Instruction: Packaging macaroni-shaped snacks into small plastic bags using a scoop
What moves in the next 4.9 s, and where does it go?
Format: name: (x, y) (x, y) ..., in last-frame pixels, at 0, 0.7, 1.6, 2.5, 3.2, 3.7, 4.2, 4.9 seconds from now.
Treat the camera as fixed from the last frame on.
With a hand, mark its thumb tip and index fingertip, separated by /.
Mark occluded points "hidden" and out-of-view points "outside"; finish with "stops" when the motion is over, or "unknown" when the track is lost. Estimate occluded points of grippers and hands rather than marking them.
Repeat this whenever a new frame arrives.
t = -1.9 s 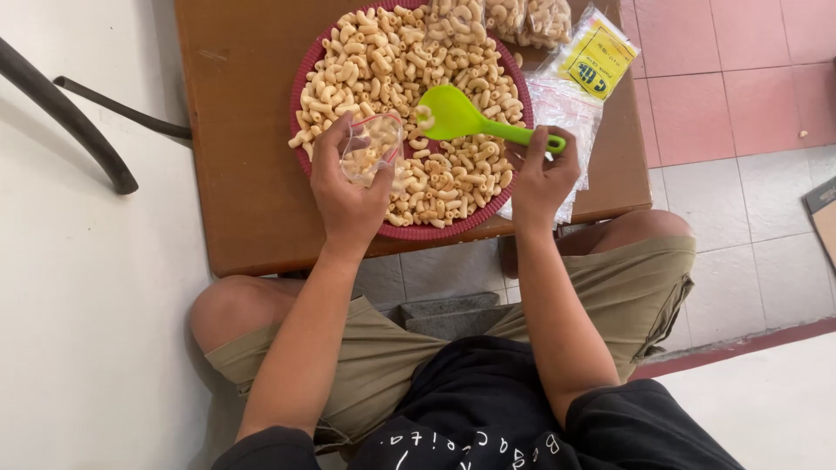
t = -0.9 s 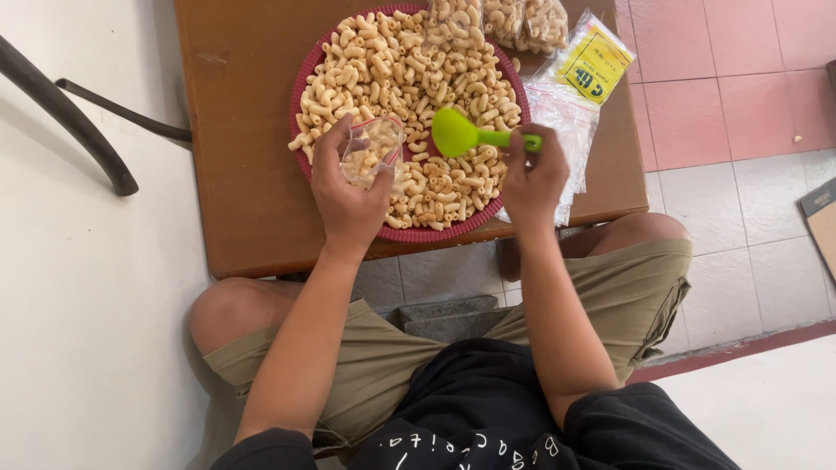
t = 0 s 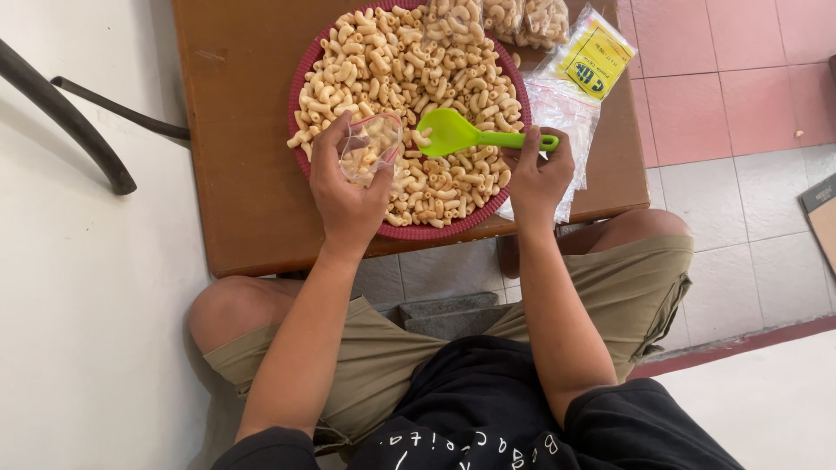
green plastic scoop: (472, 136) (464, 122) (459, 136) (458, 128) (452, 137) (439, 140) (471, 137) (498, 106)
right hand: (535, 129)/(532, 130) (557, 164)/(556, 143) (521, 133)/(515, 134) (562, 158)/(555, 140) (501, 135)/(499, 132) (488, 139)/(485, 136) (537, 131)/(532, 132) (598, 118)/(587, 114)

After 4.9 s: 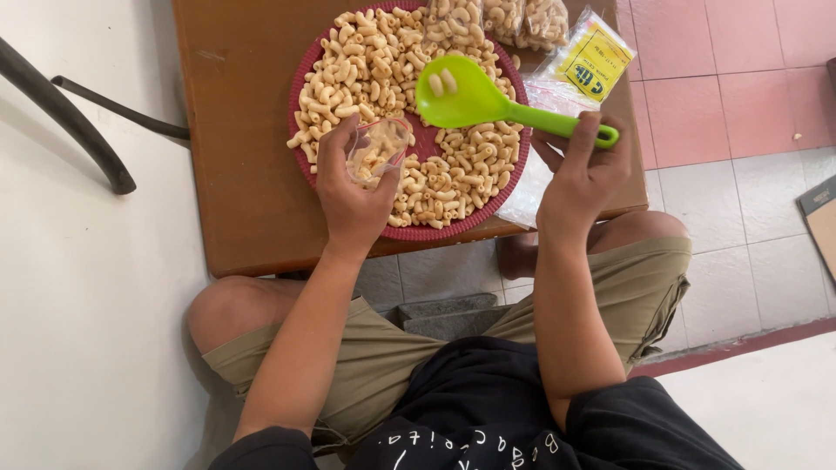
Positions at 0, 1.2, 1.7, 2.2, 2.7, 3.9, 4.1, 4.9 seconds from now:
green plastic scoop: (498, 107) (460, 133) (460, 135) (447, 133) (457, 140) (501, 104) (472, 133) (444, 134)
right hand: (597, 120)/(587, 116) (513, 137)/(511, 134) (512, 139)/(510, 134) (494, 142)/(493, 135) (510, 140)/(507, 139) (588, 132)/(583, 117) (523, 129)/(521, 127) (487, 141)/(488, 134)

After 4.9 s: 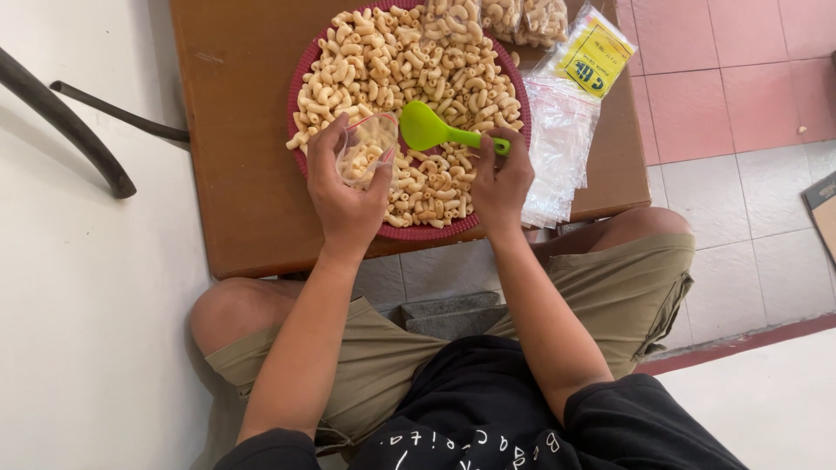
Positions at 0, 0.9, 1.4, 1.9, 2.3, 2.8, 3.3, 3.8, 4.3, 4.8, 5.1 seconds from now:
green plastic scoop: (444, 132) (465, 133) (452, 139) (465, 129) (448, 138) (451, 139) (458, 135) (476, 107) (485, 102) (445, 144) (451, 139)
right hand: (488, 139)/(488, 132) (516, 130)/(514, 128) (503, 137)/(501, 135) (527, 132)/(522, 129) (496, 138)/(494, 136) (507, 138)/(502, 137) (519, 137)/(513, 137) (584, 131)/(573, 120) (561, 125)/(557, 110) (497, 136)/(493, 134) (505, 136)/(500, 134)

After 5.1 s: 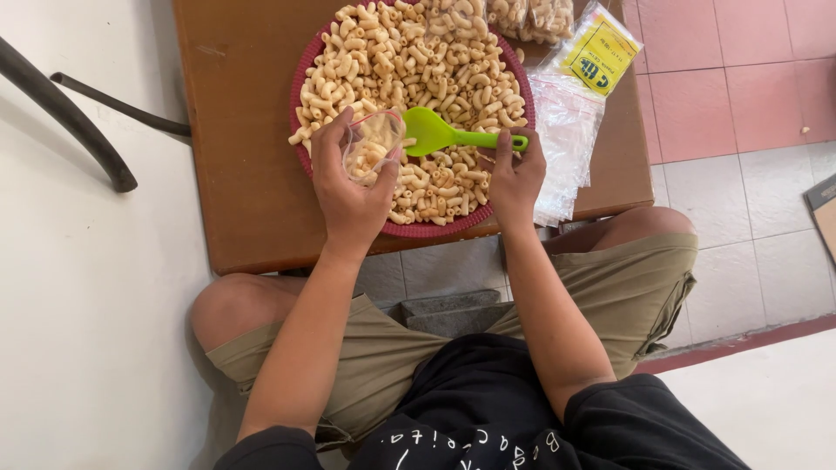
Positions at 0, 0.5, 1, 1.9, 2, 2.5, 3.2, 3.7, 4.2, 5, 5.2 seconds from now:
green plastic scoop: (453, 136) (486, 102) (463, 112) (446, 140) (446, 140) (452, 142) (466, 145) (498, 99) (498, 98) (450, 140) (461, 135)
right hand: (508, 133)/(503, 131) (572, 116)/(561, 111) (564, 148)/(555, 128) (498, 134)/(494, 131) (497, 136)/(493, 132) (510, 132)/(502, 134) (534, 133)/(525, 135) (612, 123)/(598, 113) (593, 130)/(588, 112) (509, 131)/(501, 132) (524, 129)/(516, 130)

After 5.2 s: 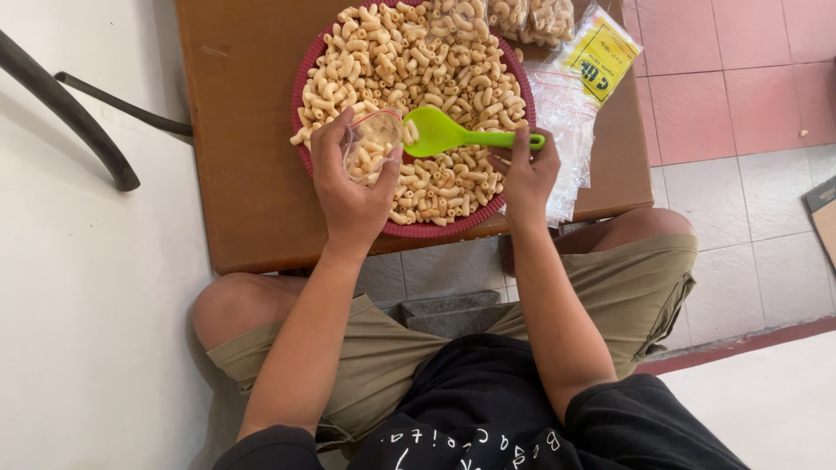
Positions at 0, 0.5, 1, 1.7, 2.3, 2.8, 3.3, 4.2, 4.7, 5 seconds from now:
green plastic scoop: (462, 136) (466, 115) (487, 119) (447, 138) (440, 140) (476, 126) (459, 118) (452, 138) (489, 112) (468, 113)
right hand: (525, 130)/(517, 131) (568, 146)/(562, 130) (542, 121)/(540, 116) (502, 135)/(498, 132) (493, 136)/(491, 135) (541, 123)/(533, 125) (556, 153)/(551, 138) (505, 131)/(500, 132) (569, 117)/(560, 115) (580, 146)/(571, 128)

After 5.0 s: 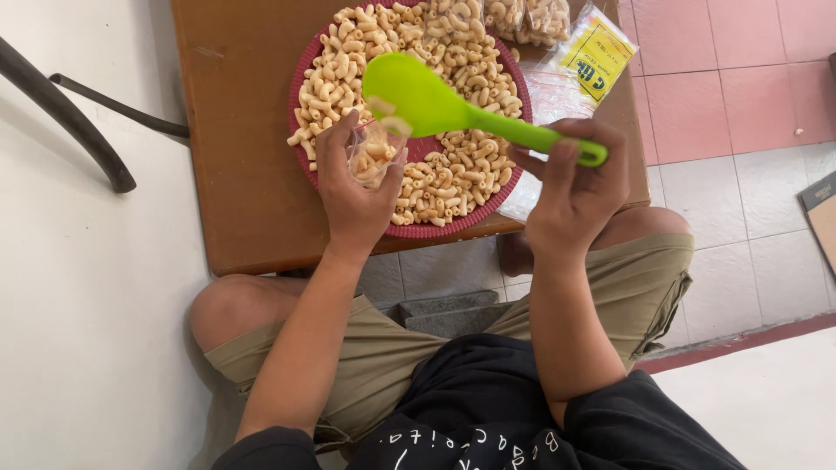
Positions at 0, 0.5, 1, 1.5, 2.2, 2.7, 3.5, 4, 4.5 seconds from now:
green plastic scoop: (464, 114) (500, 95) (432, 139) (460, 135) (433, 141) (477, 113) (500, 95) (432, 141) (436, 141)
small open zip bag of macaroni snacks: (376, 153) (372, 148) (362, 146) (364, 146) (363, 146) (368, 147) (370, 148) (361, 146) (362, 146)
left hand: (399, 152)/(357, 115) (394, 157)/(352, 113) (389, 147)/(340, 112) (389, 148)/(339, 112) (393, 146)/(343, 111) (396, 150)/(346, 112) (398, 150)/(350, 112) (387, 150)/(338, 112) (390, 148)/(340, 113)
right hand: (575, 146)/(567, 128) (585, 123)/(581, 109) (480, 136)/(478, 134) (516, 132)/(512, 130) (485, 138)/(480, 135) (550, 119)/(541, 116) (592, 129)/(585, 113) (480, 140)/(479, 137) (485, 138)/(483, 136)

